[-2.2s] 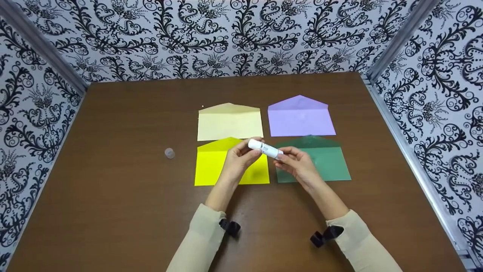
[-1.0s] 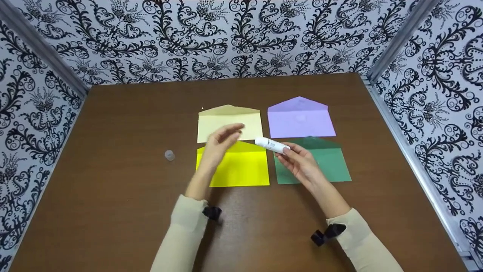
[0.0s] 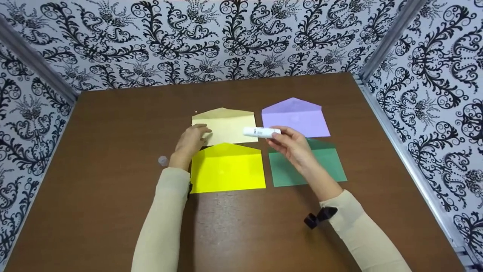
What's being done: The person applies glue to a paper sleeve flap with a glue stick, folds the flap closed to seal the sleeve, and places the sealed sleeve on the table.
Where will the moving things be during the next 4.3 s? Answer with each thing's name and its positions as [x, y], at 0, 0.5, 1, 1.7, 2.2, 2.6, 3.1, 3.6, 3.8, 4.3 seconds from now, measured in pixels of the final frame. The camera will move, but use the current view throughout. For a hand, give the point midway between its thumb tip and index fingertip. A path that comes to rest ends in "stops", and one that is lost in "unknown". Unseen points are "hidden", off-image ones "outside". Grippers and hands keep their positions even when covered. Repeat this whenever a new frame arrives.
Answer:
white glue stick: [261, 132] [243, 122] [231, 118] [228, 122] [220, 120] [222, 117] [228, 118] [221, 122] [219, 122] [219, 117]
right hand: [273, 134] [249, 118] [231, 115] [225, 121] [216, 118] [219, 115] [224, 117] [217, 122] [215, 121] [215, 116]

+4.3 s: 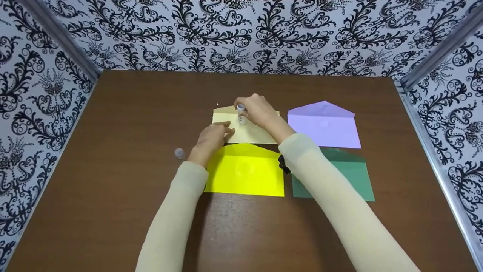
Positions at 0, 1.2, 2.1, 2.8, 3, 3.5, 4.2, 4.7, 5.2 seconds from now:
white glue stick: [241, 114] [246, 120] [246, 114] [247, 118] [243, 119] [239, 116] [250, 114] [255, 118] [264, 122]
right hand: [237, 112] [242, 120] [244, 112] [243, 118] [240, 119] [236, 115] [247, 114] [251, 117] [262, 123]

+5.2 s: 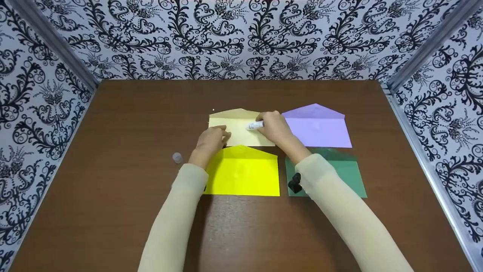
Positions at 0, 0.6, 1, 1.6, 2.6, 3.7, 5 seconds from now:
white glue stick: [258, 125] [269, 119] [279, 122] [282, 125] [286, 125] [291, 127] [311, 122]
left hand: [227, 144] [227, 142] [240, 126] [242, 132] [240, 138] [235, 139] [242, 133]
right hand: [257, 126] [274, 122] [284, 125] [288, 128] [292, 129] [297, 131] [317, 125]

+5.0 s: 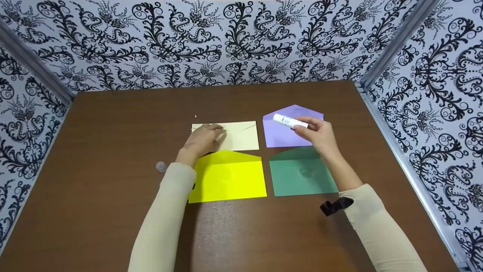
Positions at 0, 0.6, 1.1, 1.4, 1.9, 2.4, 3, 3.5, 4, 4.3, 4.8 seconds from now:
white glue stick: [291, 122] [298, 118] [306, 119] [309, 121] [309, 122] [305, 124] [297, 124] [296, 120] [302, 120] [306, 122] [299, 125]
left hand: [225, 138] [256, 137] [276, 142] [282, 143] stops
right hand: [296, 125] [304, 120] [311, 122] [314, 122] [313, 122] [305, 125] [296, 125] [296, 119] [302, 120] [304, 123] [297, 127]

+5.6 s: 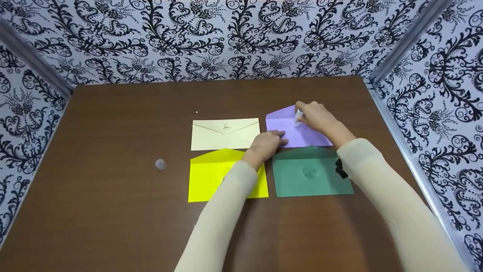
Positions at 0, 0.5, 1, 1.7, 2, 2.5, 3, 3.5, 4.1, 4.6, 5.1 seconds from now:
white glue stick: [299, 117] [306, 116] [309, 119] [308, 122] [306, 123] [304, 124] [302, 123] [299, 120] [302, 118] [305, 117] [307, 119]
right hand: [298, 118] [306, 117] [308, 121] [308, 124] [306, 125] [304, 125] [301, 124] [298, 121] [301, 119] [304, 119] [307, 120]

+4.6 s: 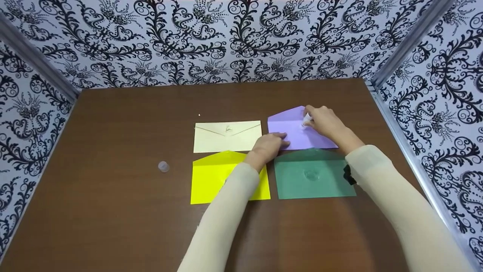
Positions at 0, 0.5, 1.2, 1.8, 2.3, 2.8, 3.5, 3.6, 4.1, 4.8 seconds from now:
white glue stick: [307, 119] [309, 121] [311, 124] [310, 125] [310, 125] [317, 130] [334, 124] [334, 123] [337, 122] [341, 124]
left hand: [290, 143] [290, 141] [290, 142] [290, 145] [290, 141] [289, 146] [289, 139] [289, 134] [287, 132] [291, 132]
right hand: [306, 121] [309, 122] [310, 125] [309, 127] [309, 128] [319, 131] [337, 127] [338, 126] [341, 125] [344, 126]

